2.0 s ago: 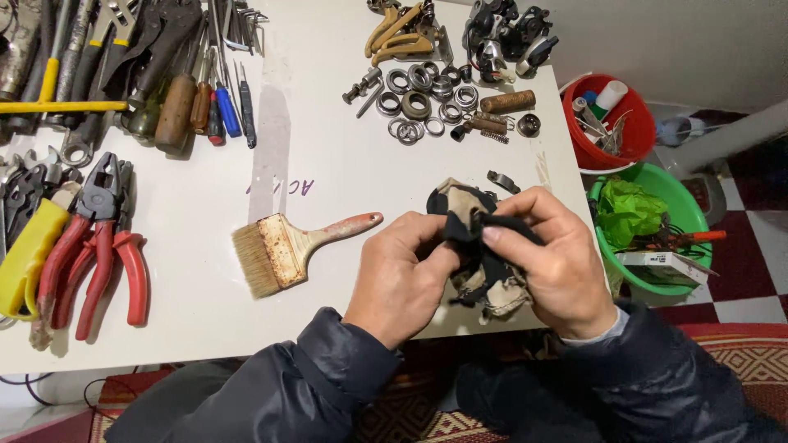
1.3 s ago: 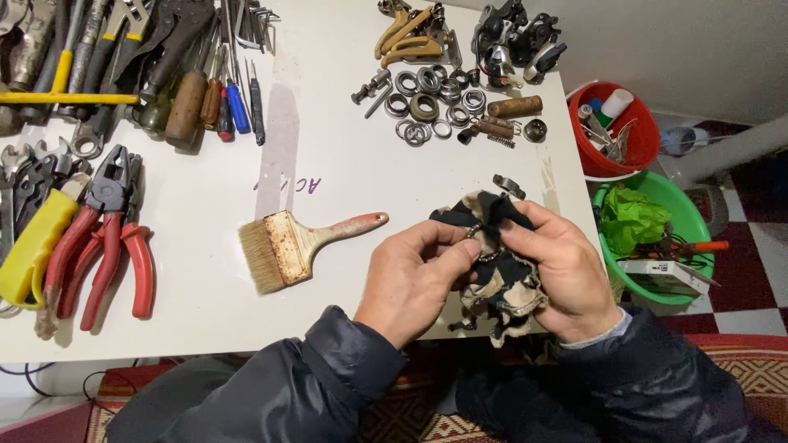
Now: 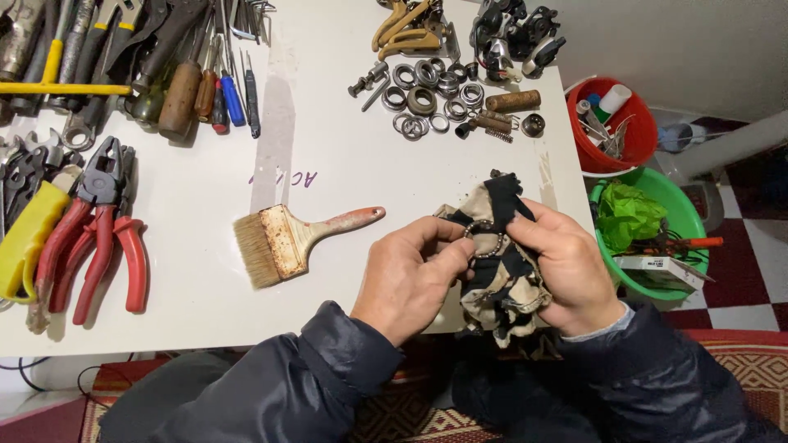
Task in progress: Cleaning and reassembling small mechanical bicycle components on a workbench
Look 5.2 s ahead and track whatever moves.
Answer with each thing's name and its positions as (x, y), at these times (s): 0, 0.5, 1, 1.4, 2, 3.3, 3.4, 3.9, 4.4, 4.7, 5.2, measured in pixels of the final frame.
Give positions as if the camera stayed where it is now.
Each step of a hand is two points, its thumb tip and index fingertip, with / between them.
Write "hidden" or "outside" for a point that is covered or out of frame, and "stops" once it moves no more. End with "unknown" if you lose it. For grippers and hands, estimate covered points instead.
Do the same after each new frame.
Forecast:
black and beige rag: (500, 265) (488, 274) (494, 271) (482, 279) (493, 281) (521, 282) (511, 281) (502, 289) (446, 268) (468, 294) (468, 294)
thin ball bearing cage ring: (485, 240) (479, 239) (474, 238) (455, 235) (471, 233) (422, 156) (421, 144) (414, 87) (405, 128) (420, 187) (410, 196)
left hand: (469, 244)/(471, 241) (465, 241)/(467, 235) (465, 237)/(467, 231) (451, 217)/(456, 201) (479, 246)/(476, 208) (439, 166)/(428, 137) (435, 154)/(426, 119) (433, 99)/(416, 68) (399, 108)/(405, 119) (407, 169)/(410, 165) (402, 183)/(401, 180)
right hand: (504, 214)/(488, 213) (488, 239)/(474, 235) (496, 229)/(485, 224) (475, 247)/(472, 234) (492, 260)/(468, 242) (570, 292)/(535, 260) (568, 301)/(536, 267) (565, 303)/(538, 267) (467, 294)/(459, 262) (468, 269)/(458, 219) (480, 129)/(480, 124)

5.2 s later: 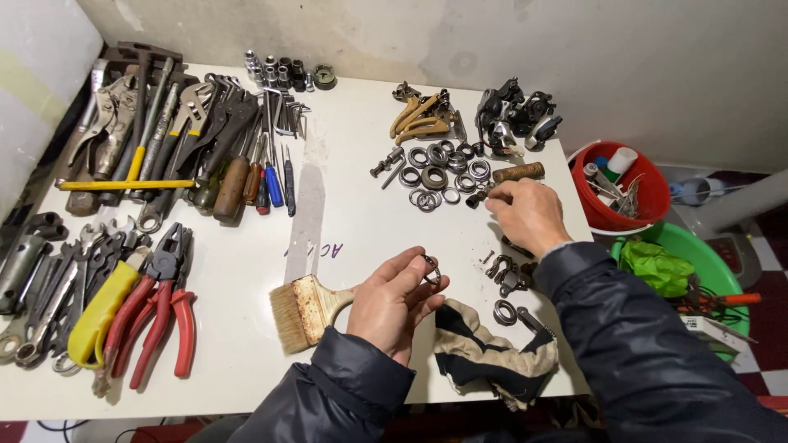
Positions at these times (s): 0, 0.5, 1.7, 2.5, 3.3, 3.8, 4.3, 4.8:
thin ball bearing cage ring: (428, 269) (419, 261) (442, 285) (461, 294) (453, 296) (452, 286) (403, 230) (419, 222)
steel bearing cup: (465, 183) (465, 183) (458, 279) (468, 290) (458, 291) (455, 283) (402, 230) (414, 222)
left hand: (421, 260)/(421, 254) (416, 257)/(421, 246) (441, 266)/(441, 247) (462, 282)/(456, 270) (450, 289)/(447, 272) (448, 282)/(441, 268) (391, 229)/(394, 219) (406, 219)/(391, 213)
right hand: (490, 203)/(491, 198) (467, 186)/(469, 183) (471, 276)/(459, 278) (472, 288)/(461, 270) (471, 287)/(455, 267) (476, 288)/(460, 262) (577, 305)/(566, 278) (563, 327)/(565, 317)

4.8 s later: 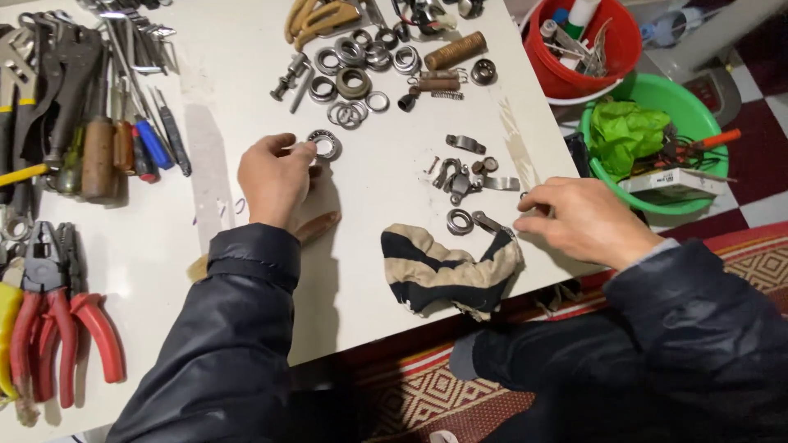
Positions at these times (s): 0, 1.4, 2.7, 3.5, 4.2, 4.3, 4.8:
black and beige rag: (449, 271) (449, 271) (440, 238) (472, 251) (490, 256) (490, 255) (470, 247)
shiny steel bearing race ring: (459, 221) (444, 216) (417, 241) hidden hidden (443, 221) (438, 216)
left hand: (315, 144)/(300, 141) (440, 231)/(435, 228) (417, 232)/(421, 233) (430, 234)/(436, 232) (440, 240)/(443, 236) (441, 234)/(443, 222) (428, 216)/(429, 207)
right hand: (519, 223)/(522, 211) (454, 230)/(450, 225) (451, 227)/(441, 209) (454, 230)/(445, 190) (482, 229)/(483, 211) (489, 224)/(487, 202) (459, 213)/(460, 191)

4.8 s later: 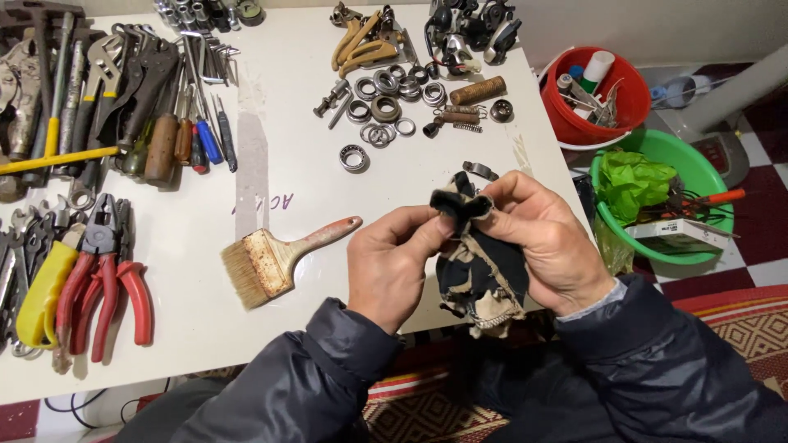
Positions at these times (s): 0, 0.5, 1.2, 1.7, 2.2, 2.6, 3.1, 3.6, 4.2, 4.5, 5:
black and beige rag: (480, 261) (486, 246) (485, 263) (483, 261) (485, 271) (493, 278) (500, 279) (489, 284) (484, 287) stops
left hand: (447, 222)/(449, 215) (446, 225)/(437, 213) (435, 218)/(438, 210) (439, 217)/(440, 213) (447, 224)/(447, 219) (462, 238)/(455, 226) (444, 228)/(437, 217) (451, 226)/(449, 218) (442, 225)/(446, 226) (436, 228)/(441, 226) (445, 236)/(440, 226)
right hand: (475, 220)/(478, 202) (490, 210)/(489, 186) (480, 229)/(469, 191) (477, 230)/(469, 193) (473, 233)/(463, 205) (476, 226)/(469, 213) (478, 235)/(472, 216) (471, 224)/(463, 227) (468, 227)/(451, 225) (454, 246)/(456, 240) (457, 244)/(456, 237)

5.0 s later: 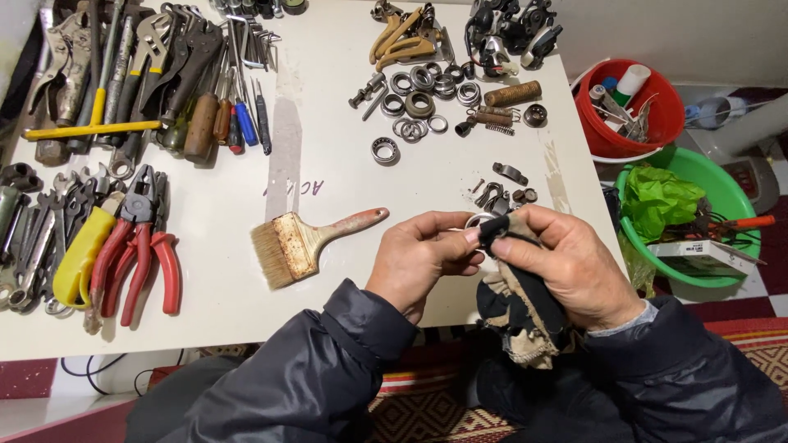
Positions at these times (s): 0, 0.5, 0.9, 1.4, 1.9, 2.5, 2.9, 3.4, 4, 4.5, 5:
black and beige rag: (518, 293) (525, 297) (521, 300) (518, 301) (512, 303) (512, 304) (468, 273) (459, 275) (479, 248) stops
shiny steel bearing race ring: (481, 229) (488, 243) (488, 238) hidden hidden (487, 226) (441, 206) (387, 153) (390, 146) stops
left hand: (480, 234)/(473, 225) (490, 247)/(482, 231) (487, 242)/(479, 226) (481, 239)/(482, 228) (484, 241)/(484, 233) (475, 229)/(479, 227) (437, 202)/(435, 194) (392, 162)/(392, 152) (382, 158)/(388, 151) (393, 148)/(388, 133) (407, 155)/(392, 125)
right hand: (493, 242)/(491, 236) (512, 233)/(508, 247) (511, 241)/(501, 237) (503, 237)/(503, 251) (502, 230)/(494, 244) (503, 236)/(496, 225) (471, 233)/(468, 217) (452, 244)/(449, 210) unknown

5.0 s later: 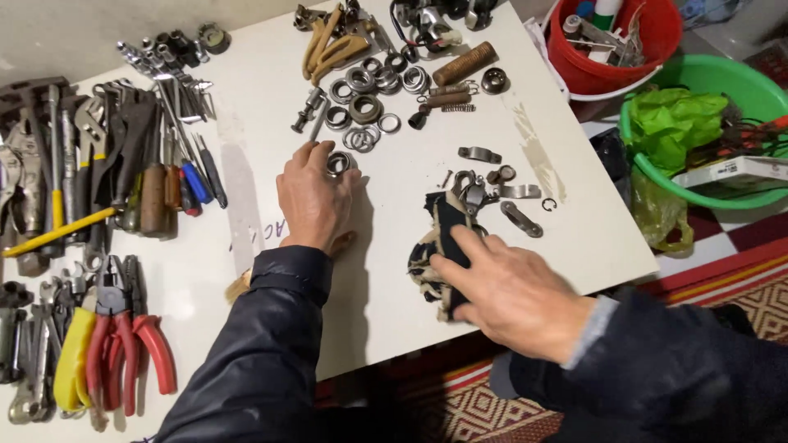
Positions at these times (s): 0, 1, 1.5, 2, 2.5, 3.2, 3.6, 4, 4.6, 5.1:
black and beige rag: (446, 252) (416, 261) (395, 260) stops
small dark metal clamp: (474, 196) (474, 196) (479, 196) (486, 195) (470, 204) (427, 267) (472, 252) (474, 256) (474, 256) hidden
bunch of curved metal clips: (462, 182) (462, 182) (462, 182) (462, 182) (462, 182) (462, 182) (462, 182) (462, 182) (455, 190) (437, 211)
left hand: (356, 170)/(333, 143) (434, 300)/(413, 258) (436, 305)/(412, 264) (437, 306)/(415, 268) (432, 286)/(419, 258) (421, 267)/(425, 250) (438, 279)/(435, 263) (443, 288)/(441, 272) (437, 294)/(435, 278) (406, 254)/(404, 242)
right hand: (461, 315)/(442, 266) (487, 208)/(496, 183) (468, 207)/(491, 200) (495, 182)/(511, 186) (496, 192)/(494, 192) (454, 253)/(441, 248) (498, 238)/(494, 235) (471, 196)/(476, 186) (437, 212)/(447, 178) (425, 240)/(416, 196)

